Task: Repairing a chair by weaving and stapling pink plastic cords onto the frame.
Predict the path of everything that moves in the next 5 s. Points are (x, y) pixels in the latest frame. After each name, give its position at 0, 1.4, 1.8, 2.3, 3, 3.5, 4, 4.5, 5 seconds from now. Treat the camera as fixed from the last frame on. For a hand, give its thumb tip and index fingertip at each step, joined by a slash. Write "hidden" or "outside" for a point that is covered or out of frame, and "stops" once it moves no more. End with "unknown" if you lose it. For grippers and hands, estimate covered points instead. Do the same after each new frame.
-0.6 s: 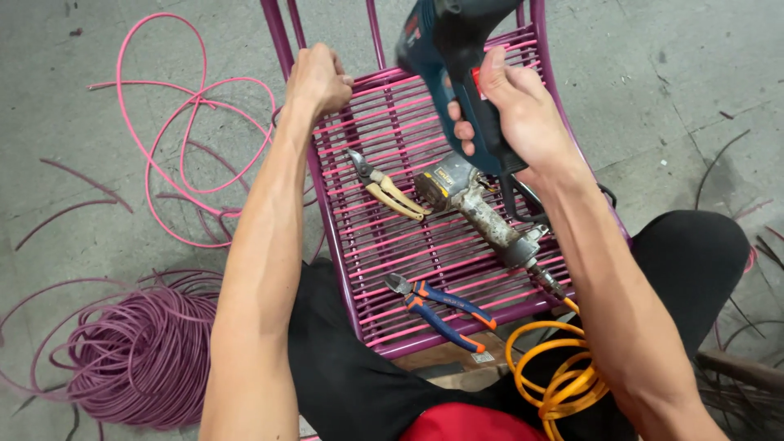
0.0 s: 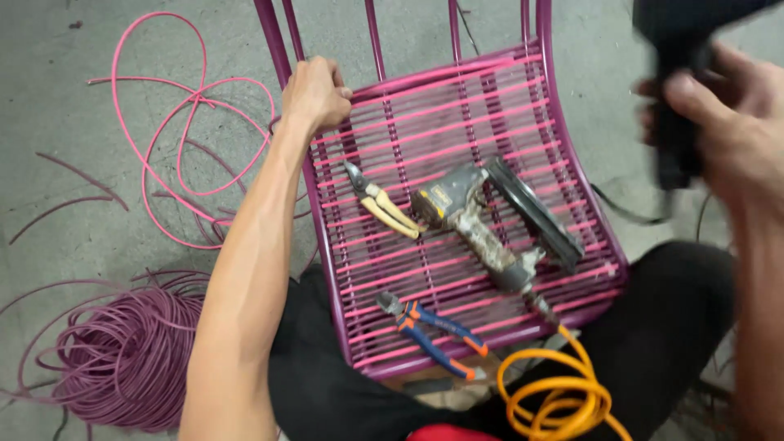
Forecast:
blue heat gun: (680, 67) (573, 144) stops
pink plastic cord: (365, 93) (386, 97) (389, 98) (388, 105) (383, 101) (390, 102) (388, 104) (388, 97) (391, 94)
left hand: (344, 96)/(337, 93) (346, 117)/(372, 99) (345, 111)/(374, 96) (346, 124)/(375, 102) (346, 135)/(374, 99) (353, 124)/(384, 91) stops
right hand: (662, 85)/(656, 68) (421, 91)/(403, 86) (421, 96)/(408, 88) (424, 106)/(406, 95) (418, 104)/(395, 84) (415, 112)/(398, 97) (419, 109)/(399, 94) (417, 96)/(401, 86) (410, 85)/(400, 79)

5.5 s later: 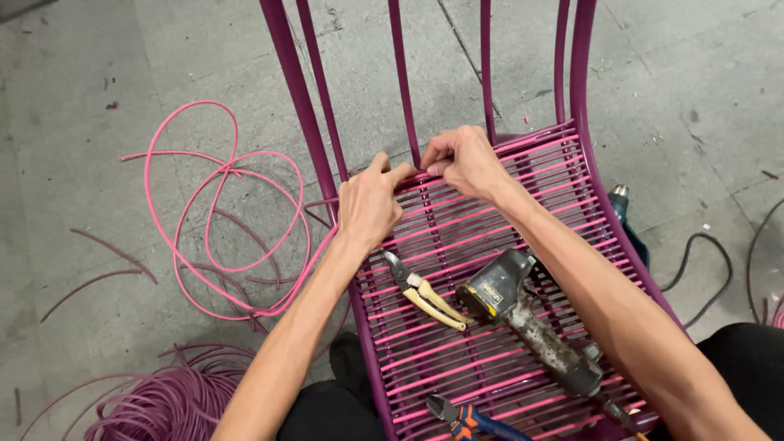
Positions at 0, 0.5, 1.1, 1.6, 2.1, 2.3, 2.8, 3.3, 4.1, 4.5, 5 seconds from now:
pneumatic staple gun: (527, 314) (527, 314) (527, 314) (507, 244) (449, 196) (446, 198) (442, 200) (439, 200) (448, 199) (518, 269) (545, 294)
right hand: (434, 167)/(427, 162) (444, 166)/(423, 160) (477, 337)/(501, 244) (485, 249)/(488, 227) (437, 200)/(441, 195) (434, 199)/(438, 197) (433, 200)/(436, 199) (435, 200)/(437, 199) (445, 195)/(449, 194) (503, 273)/(526, 228) outside/(469, 383)

